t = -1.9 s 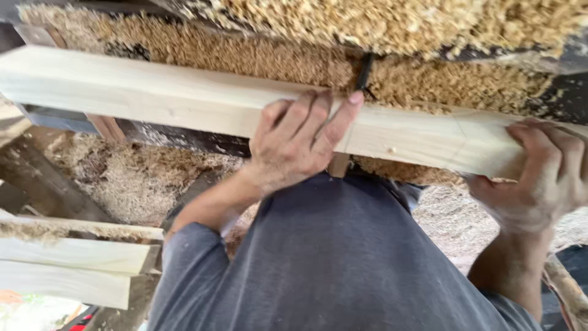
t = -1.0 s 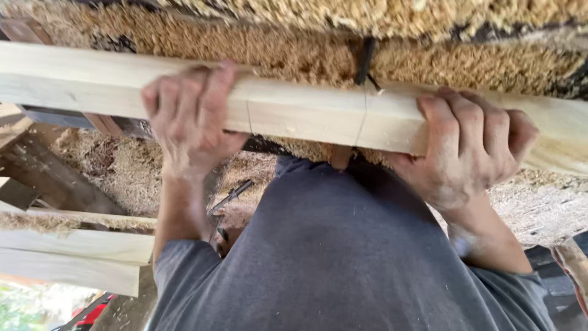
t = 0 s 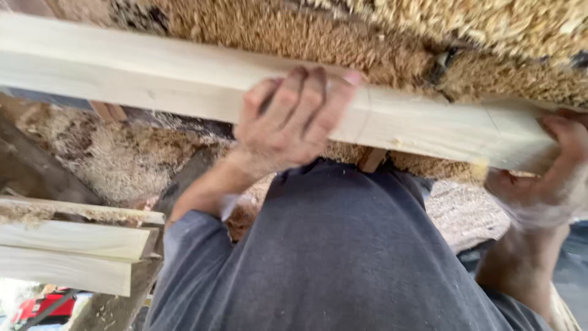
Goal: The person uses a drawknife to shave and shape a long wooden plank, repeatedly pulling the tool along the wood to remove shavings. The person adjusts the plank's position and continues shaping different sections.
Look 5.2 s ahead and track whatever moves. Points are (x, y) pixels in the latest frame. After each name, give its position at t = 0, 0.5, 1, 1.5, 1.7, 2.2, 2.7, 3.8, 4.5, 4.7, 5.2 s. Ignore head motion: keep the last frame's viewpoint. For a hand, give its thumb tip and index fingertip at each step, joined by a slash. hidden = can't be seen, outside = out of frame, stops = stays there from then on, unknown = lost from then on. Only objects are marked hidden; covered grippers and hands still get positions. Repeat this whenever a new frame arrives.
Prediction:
long pale wooden plank: (404, 121) (371, 112) (419, 118) (351, 120) (356, 110) (399, 68) (396, 97) (383, 155) (378, 155) (383, 128) (357, 133)
left hand: (327, 104)/(341, 77) (317, 105)/(316, 62) (350, 104)/(364, 77) (294, 96)/(277, 62) (290, 87)/(289, 62) (371, 83)/(377, 23) (320, 89)/(301, 22) (342, 159)/(355, 142) (286, 153)/(273, 97) (291, 145)/(280, 80) (310, 142)/(305, 110)
right hand: (480, 143)/(533, 124) (451, 140)/(518, 115) (486, 150)/(540, 126) (413, 147)/(491, 108) (428, 147)/(499, 112) (479, 114)/(548, 84) (437, 140)/(519, 102) (460, 170)/(475, 166) (464, 197)/(543, 178) (469, 162)/(515, 124) (464, 173)/(552, 147)

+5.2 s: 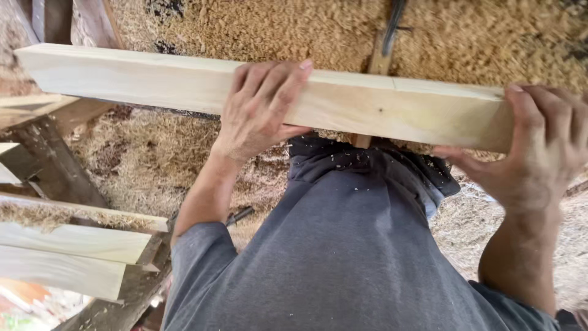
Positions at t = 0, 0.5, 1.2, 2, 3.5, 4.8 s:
long pale wooden plank: (345, 103) (349, 115) (349, 116) (360, 97) (358, 106) (362, 111)
left hand: (309, 126)/(295, 71) (319, 137)/(302, 66) (304, 113)/(297, 67) (298, 77)/(300, 43) (301, 92)/(301, 58) (302, 93)/(309, 65)
right hand: (451, 139)/(518, 91) (424, 161)/(503, 108) (421, 168)/(504, 112) (442, 141)/(527, 84) (438, 167)/(520, 103) (436, 163)/(523, 108)

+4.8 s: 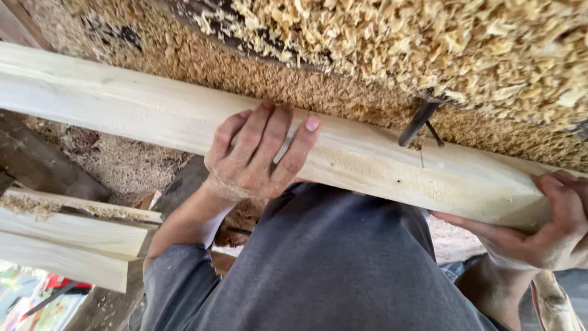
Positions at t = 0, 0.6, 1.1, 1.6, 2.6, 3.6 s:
long pale wooden plank: (367, 159) (373, 157) (368, 160) (373, 159) (380, 142) (386, 153)
left hand: (299, 140)/(309, 118) (300, 139)/(308, 117) (331, 161)/(310, 106) (304, 141)/(313, 118) (336, 163)/(307, 104) (317, 139)/(324, 115)
right hand: (436, 205)/(545, 182) (456, 214)/(553, 184) (444, 195)/(543, 165) (442, 211)/(547, 184) (469, 190)/(556, 158) (541, 164)/(484, 168)

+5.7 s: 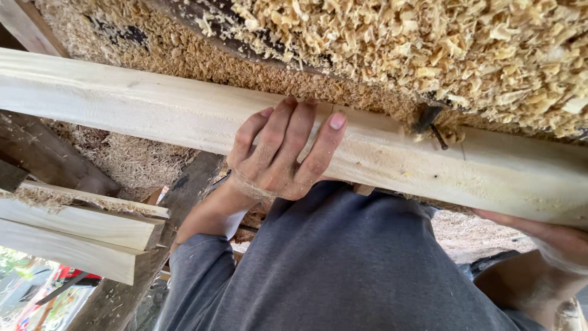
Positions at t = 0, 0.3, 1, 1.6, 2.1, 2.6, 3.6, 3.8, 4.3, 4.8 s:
long pale wooden plank: (404, 158) (400, 155) (401, 163) (407, 157) (399, 166) (408, 164) (410, 170) (412, 167) (417, 160) (422, 164)
left hand: (327, 140)/(334, 116) (350, 165)/(334, 112) (309, 168)/(291, 102) (309, 166)/(286, 99) (312, 169)/(288, 105) (319, 174)/(297, 112) (325, 171)/(292, 104) (327, 178)/(306, 109) (328, 176)/(307, 115) (327, 173)/(306, 112)
right hand: (480, 199)/(573, 168) (475, 198)/(572, 169) (439, 209)/(552, 183) (464, 209)/(551, 176) (456, 202)/(556, 175) (468, 209)/(556, 177) unknown

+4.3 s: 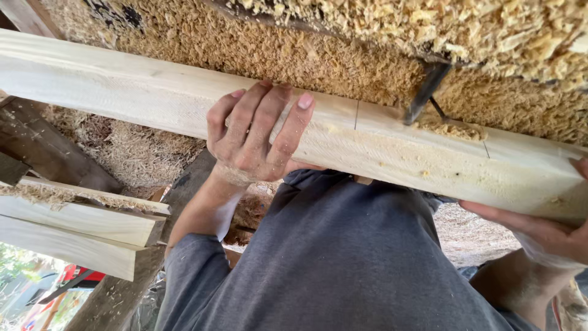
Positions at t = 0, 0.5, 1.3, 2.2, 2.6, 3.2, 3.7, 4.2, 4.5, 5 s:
long pale wooden plank: (421, 152) (426, 155) (427, 149) (439, 151) (427, 152) (440, 160) (441, 158) (455, 148) (462, 127) (454, 162)
left hand: (329, 163)/(306, 97) (327, 159)/(305, 94) (336, 162)/(313, 98) (337, 143)/(317, 82) (343, 159)/(315, 90) (335, 143)/(326, 102) (314, 118)/(333, 95) (338, 117)/(332, 81) (364, 169)/(322, 102) (356, 174)/(342, 111)
right hand: (536, 187)/(492, 181) (553, 179)/(506, 174) (557, 176)/(511, 180) (579, 173)/(521, 173) (503, 201)/(587, 159) (490, 210)/(581, 177) (486, 209)/(587, 182) outside/(553, 161) outside/(531, 156) (530, 189)/(495, 196)

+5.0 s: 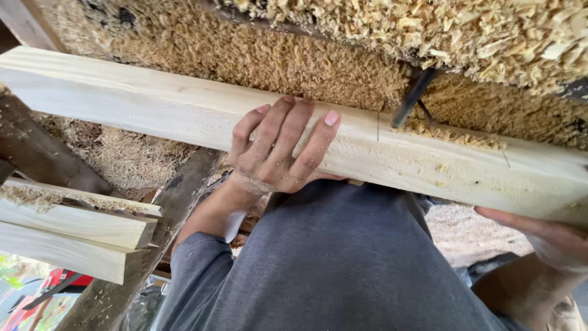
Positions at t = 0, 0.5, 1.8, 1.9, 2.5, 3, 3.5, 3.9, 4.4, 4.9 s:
long pale wooden plank: (441, 164) (448, 163) (455, 165) (459, 165) (461, 167) (467, 156) (450, 153) (367, 140) (417, 153) (390, 115)
left hand: (347, 174)/(333, 113) (326, 136)/(334, 110) (355, 176)/(345, 113) (353, 172)/(347, 112) (337, 131)/(352, 112) (345, 108)/(356, 81) (354, 166)/(323, 93) (292, 153)/(252, 80) (324, 143)/(311, 62) (333, 140)/(315, 48)
right hand: (514, 191)/(481, 198) (497, 213)/(485, 209) (546, 188)/(525, 183) (537, 194)/(520, 193) (514, 207)/(508, 208) (532, 174)/(527, 166) (505, 188)/(571, 134) (429, 178)/(531, 141) (463, 192)/(558, 164) (444, 156)/(518, 115)

